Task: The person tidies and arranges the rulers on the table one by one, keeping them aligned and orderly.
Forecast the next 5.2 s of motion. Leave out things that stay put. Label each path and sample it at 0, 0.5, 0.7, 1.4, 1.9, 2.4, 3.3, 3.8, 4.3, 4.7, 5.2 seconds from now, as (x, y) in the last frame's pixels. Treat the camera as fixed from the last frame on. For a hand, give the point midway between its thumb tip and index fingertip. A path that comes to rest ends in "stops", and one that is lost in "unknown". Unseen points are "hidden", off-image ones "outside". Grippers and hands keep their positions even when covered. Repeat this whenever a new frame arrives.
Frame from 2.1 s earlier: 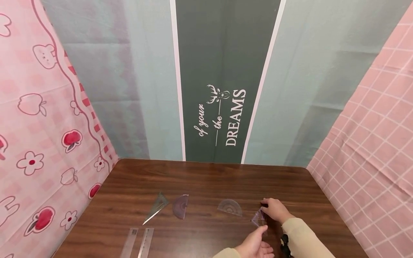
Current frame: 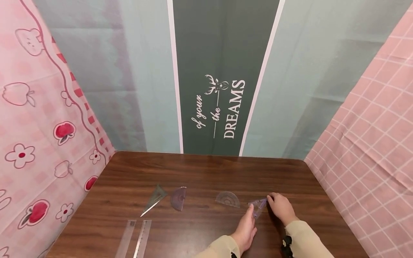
purple transparent set square: (257, 206) (259, 208) (259, 209) (259, 207) (251, 197) (238, 195) (221, 199) (215, 200) (207, 206) (201, 208) (197, 211)
left hand: (258, 211) (257, 210) (256, 209) (254, 206) (242, 191) (230, 186) (212, 188) (205, 189) (198, 193) (192, 196) (187, 199)
right hand: (275, 199) (276, 199) (278, 201) (281, 199) (275, 197) (263, 198) (246, 201) (240, 202) (233, 206) (228, 210) (222, 213)

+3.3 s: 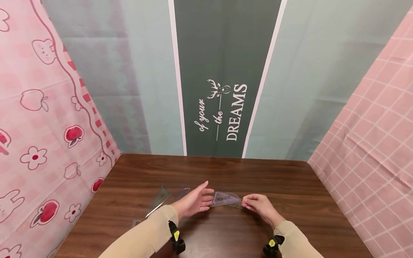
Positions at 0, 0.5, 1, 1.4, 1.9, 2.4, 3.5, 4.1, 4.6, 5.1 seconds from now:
purple transparent set square: (223, 199) (217, 200) (210, 205) (205, 208) (200, 211) (196, 214) (188, 224) (184, 230) (182, 237) (180, 242)
left hand: (215, 189) (208, 190) (201, 194) (195, 197) (190, 199) (186, 203) (178, 208) (174, 211) (173, 217) (173, 221)
right hand: (249, 202) (242, 203) (236, 207) (231, 211) (225, 214) (221, 219) (214, 229) (209, 237) (206, 245) (205, 251)

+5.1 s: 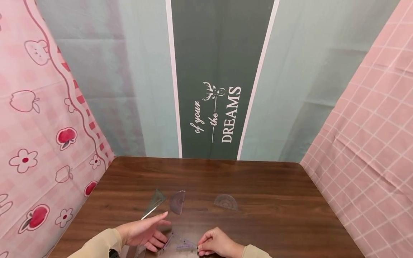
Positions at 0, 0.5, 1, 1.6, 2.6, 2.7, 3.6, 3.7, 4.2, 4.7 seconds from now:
purple transparent set square: (176, 244) (175, 246) (174, 246) (173, 247) (175, 247) (175, 247) (172, 248) (172, 248) stops
left hand: (169, 223) (169, 224) (170, 226) (168, 229) (170, 232) (170, 233) (167, 231) (167, 227) (156, 191) (164, 187)
right hand: (201, 251) (201, 255) (201, 257) (199, 257) outside outside outside outside (183, 237) (157, 231)

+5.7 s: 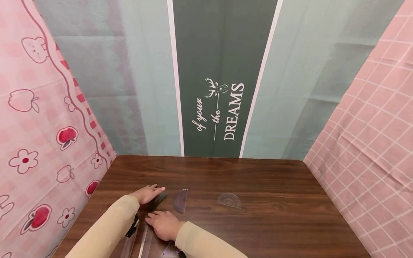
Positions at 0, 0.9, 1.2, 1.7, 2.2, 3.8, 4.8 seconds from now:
left hand: (165, 191) (156, 195) (156, 196) (155, 197) (153, 198) (153, 198) (150, 194)
right hand: (151, 228) (168, 211) (171, 208) (172, 210) (169, 211) (171, 210) (175, 208)

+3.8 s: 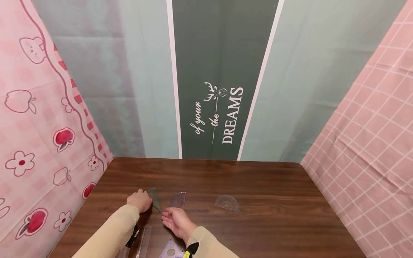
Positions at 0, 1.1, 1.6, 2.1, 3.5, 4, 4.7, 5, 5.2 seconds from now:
gray-green transparent set square: (155, 199) (148, 208) (146, 210) (147, 212) (168, 219) (173, 219) (180, 221) (182, 221) (184, 222)
left hand: (149, 201) (147, 197) (146, 200) (148, 203) (162, 213) (166, 210) (174, 211) (177, 212) (178, 212)
right hand: (168, 214) (172, 212) (168, 211) (167, 213) (192, 216) (198, 217) (206, 219) (208, 221) (210, 221)

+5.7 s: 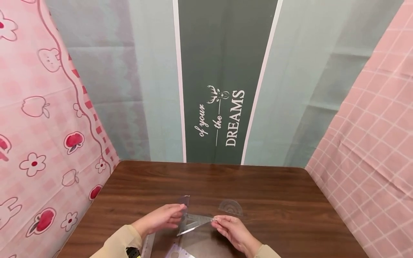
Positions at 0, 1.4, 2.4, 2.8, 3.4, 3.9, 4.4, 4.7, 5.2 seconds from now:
gray-green transparent set square: (192, 223) (204, 229) (214, 234) (220, 232) (223, 239) (224, 250) stops
left hand: (188, 211) (201, 216) (211, 218) (218, 217) (222, 223) (224, 231) (226, 234) stops
right hand: (220, 223) (233, 231) (244, 236) (251, 236) (252, 244) (252, 256) outside stops

